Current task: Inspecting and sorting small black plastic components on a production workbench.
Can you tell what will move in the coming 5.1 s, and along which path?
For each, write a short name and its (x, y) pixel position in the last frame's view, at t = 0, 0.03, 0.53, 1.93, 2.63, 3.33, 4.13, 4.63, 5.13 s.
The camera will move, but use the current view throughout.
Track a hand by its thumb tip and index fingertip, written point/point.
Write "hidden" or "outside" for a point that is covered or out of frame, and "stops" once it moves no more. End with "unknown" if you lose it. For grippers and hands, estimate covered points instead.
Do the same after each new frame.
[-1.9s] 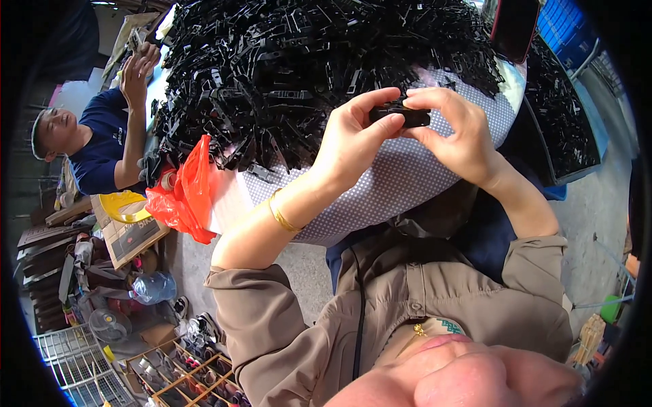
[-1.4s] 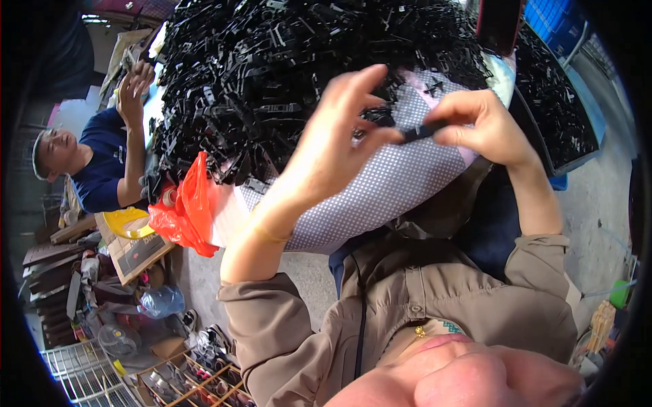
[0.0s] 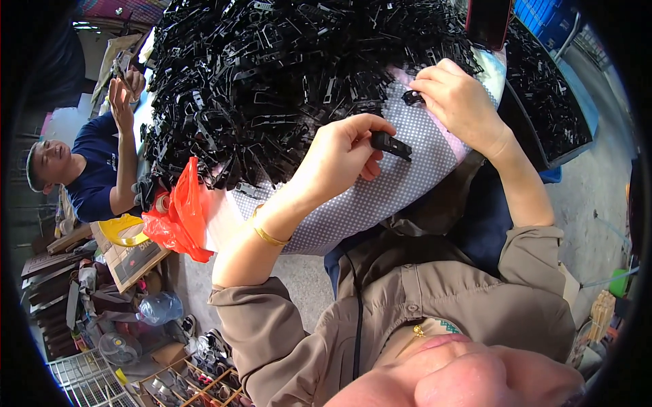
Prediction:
black plastic clip body: (390, 144) (390, 145) (398, 139) (399, 149) (375, 99) (381, 105) (380, 114) (397, 125) (374, 97)
small black clip insert: (412, 98) (411, 98) (402, 96) (396, 112) (395, 115) (390, 105) hidden hidden hidden
black slotted clip cover: hidden hidden hidden hidden hidden hidden hidden (321, 6) (359, 64)
left hand: (366, 143)/(386, 133) (367, 144)/(388, 134) (388, 158)/(390, 133) (377, 127)/(386, 131) (354, 105)/(355, 98) (359, 109)/(359, 101) (377, 120)/(368, 95) (385, 125)/(383, 104) (346, 100)/(356, 84)
right hand: (425, 94)/(415, 82) (424, 95)/(414, 83) (416, 99)/(416, 92) (409, 124)/(409, 114) (413, 120)/(409, 109) (402, 104)/(411, 110) (396, 111)/(418, 109) (322, 14)/(327, 6) (378, 56)/(366, 45)

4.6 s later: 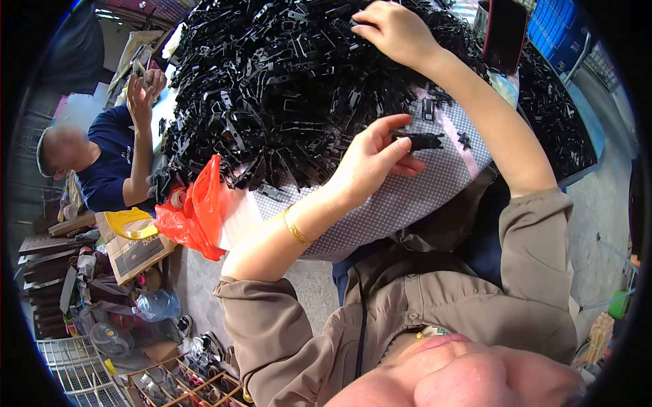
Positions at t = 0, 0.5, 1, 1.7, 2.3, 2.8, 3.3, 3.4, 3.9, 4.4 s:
black plastic clip body: (418, 140) (399, 113) (402, 126) (403, 128) (462, 190) hidden hidden hidden hidden hidden
black slotted clip cover: (354, 22) (389, 81) (406, 121) (403, 124) (462, 188) hidden hidden hidden hidden hidden
black plastic clip body: hidden hidden hidden hidden hidden (325, 84) (390, 105) (391, 111) (401, 123) (401, 126)
small black clip insert: (428, 109) (428, 109) (428, 109) (428, 109) (428, 109) (428, 109) (427, 105) (435, 95) (415, 118) (409, 124)
left hand: (408, 140)/(406, 121) (374, 114)/(382, 99) (387, 127)/(390, 107) (405, 134)/(395, 99) (289, 82)/(276, 64) (305, 92)/(314, 72) (369, 113)/(369, 97) (377, 118)/(372, 99) (387, 123)/(390, 114) (387, 123)/(393, 115)
right hand: (355, 29)/(359, 23) (408, 75)/(396, 63) (419, 128)/(416, 115) (415, 141)/(404, 122) (474, 198)/(462, 182) (420, 116)/(424, 96) (427, 105)/(434, 101) (436, 101)/(440, 91) (433, 133)/(425, 120) (428, 136)/(420, 124)

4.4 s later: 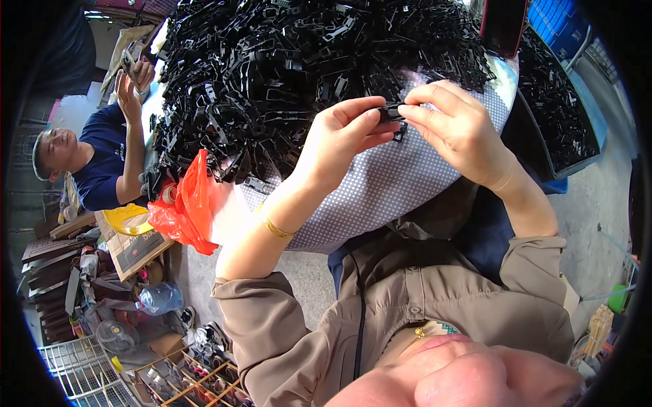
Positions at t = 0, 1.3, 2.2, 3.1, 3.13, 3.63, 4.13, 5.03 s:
black plastic clip body: (389, 113) (388, 98) (379, 114) hidden hidden hidden hidden hidden
black slotted clip cover: hidden (386, 58) (380, 109) hidden hidden hidden hidden hidden
black plastic clip body: hidden hidden hidden hidden hidden (323, 87) (380, 107) (404, 118)
left hand: (374, 110)/(381, 100) (359, 96)/(375, 88) (384, 122)/(372, 96) (275, 103)/(264, 89) (277, 102)/(267, 89) (318, 79)/(309, 66) (361, 94)/(370, 90) (382, 111)/(392, 98)
right hand: (418, 123)/(409, 110) (399, 71)/(384, 43) (409, 129)/(393, 109) (433, 172)/(428, 161) (426, 152)/(423, 141) (405, 130)/(402, 119) (412, 129)/(404, 114) (403, 97)/(395, 85)

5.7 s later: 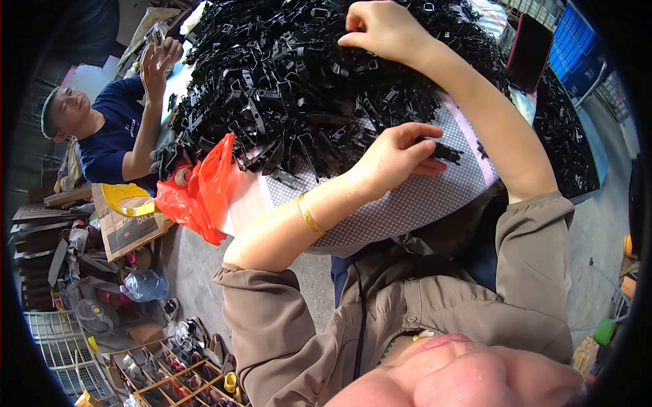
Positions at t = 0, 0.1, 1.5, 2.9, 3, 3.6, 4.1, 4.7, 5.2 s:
black plastic clip body: (442, 152) (439, 143) (422, 124) hidden hidden hidden hidden hidden hidden
black plastic clip body: hidden hidden hidden (417, 120) (425, 117) (425, 117) (423, 121) (440, 136) (429, 124)
left hand: (433, 144)/(439, 135) (428, 136)/(435, 128) (422, 128)/(416, 97) (398, 100)/(414, 109) (408, 114)/(417, 105) (404, 114)/(408, 100) (418, 126)/(414, 103) (425, 129)/(426, 116) (412, 118)/(419, 109)
right hand: (342, 41)/(355, 30) (355, 38)/(368, 30) (443, 132)/(436, 118) (442, 121)/(436, 121) (441, 118)/(439, 113) (438, 123)/(449, 124) (431, 128)/(453, 130) (383, 9)/(382, 6) (435, 42)/(423, 26)

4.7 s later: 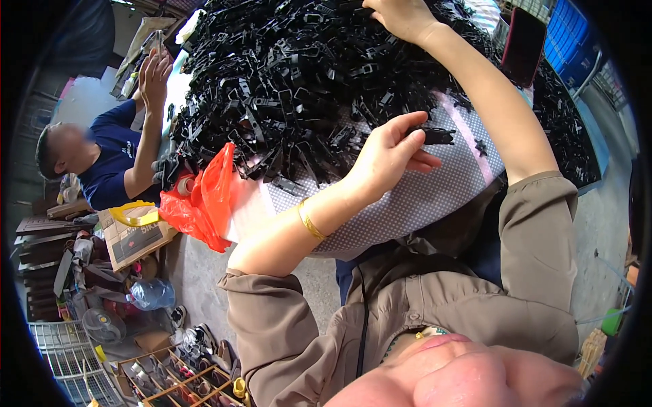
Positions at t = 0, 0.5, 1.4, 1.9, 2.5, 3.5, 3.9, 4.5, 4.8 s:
black plastic clip body: (434, 136) (423, 125) (424, 130) (415, 132) (452, 172) hidden hidden hidden hidden
black slotted clip cover: hidden (408, 48) (436, 127) (416, 128) (452, 170) hidden hidden hidden hidden
black plastic clip body: hidden hidden hidden hidden hidden (354, 90) (413, 127) (419, 137) (419, 133)
small black clip insert: hidden hidden hidden hidden hidden (463, 100) (448, 118) (430, 133) hidden
left hand: (419, 130)/(420, 117) (405, 121)/(412, 110) (403, 126)/(407, 111) (415, 139)/(404, 113) (387, 106)/(381, 73) (362, 99)/(348, 86) (402, 129)/(409, 114) (409, 145)/(423, 120) (422, 141)/(421, 111)
right hand: (372, 12)/(370, 9) (424, 43)/(411, 28) (433, 143)/(434, 118) (430, 150)/(428, 128) (475, 177)/(465, 159) (462, 113)/(449, 79) (458, 127)/(457, 109) (439, 149)/(440, 135) (438, 153)/(432, 138)

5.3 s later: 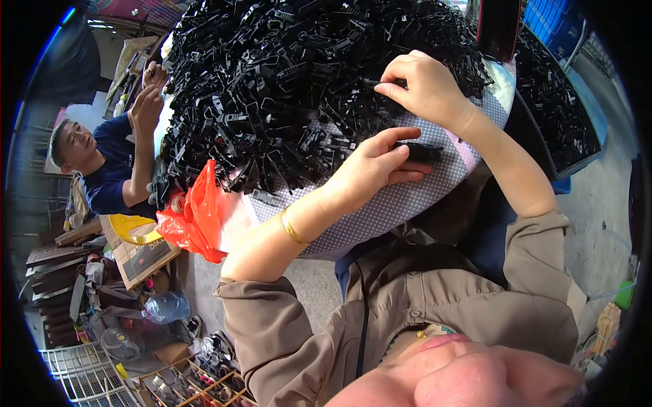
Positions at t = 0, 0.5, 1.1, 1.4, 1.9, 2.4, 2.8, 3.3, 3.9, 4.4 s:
black plastic clip body: (420, 153) (407, 129) (396, 131) (420, 126) hidden hidden hidden hidden hidden hidden
black slotted clip cover: (379, 83) (418, 124) (395, 127) (419, 124) hidden hidden hidden hidden hidden hidden
black plastic clip body: hidden hidden hidden hidden hidden (367, 112) (380, 119) (381, 121) (394, 130) (383, 113)
small black clip insert: hidden hidden hidden hidden hidden (409, 92) (399, 109) (393, 117) hidden hidden
black slotted clip cover: hidden hidden hidden hidden hidden hidden hidden hidden (309, 57) (319, 37)
left hand: (407, 147)/(417, 134) (386, 128)/(400, 114) (398, 140)/(390, 101) (401, 149)/(402, 98) (277, 115)/(280, 101) (376, 122)/(369, 103) (381, 130)/(382, 108) (383, 130)/(370, 97) (386, 125)/(388, 115) (367, 111)/(374, 101)
right hand: (385, 81)/(389, 73) (431, 132)/(416, 104) (412, 151)/(404, 124) (432, 136)/(425, 112) (417, 101)/(408, 86) (420, 94)/(418, 84) (411, 119)/(404, 97) (401, 130)/(397, 105) (317, 62)/(315, 46) (330, 50)/(322, 43)

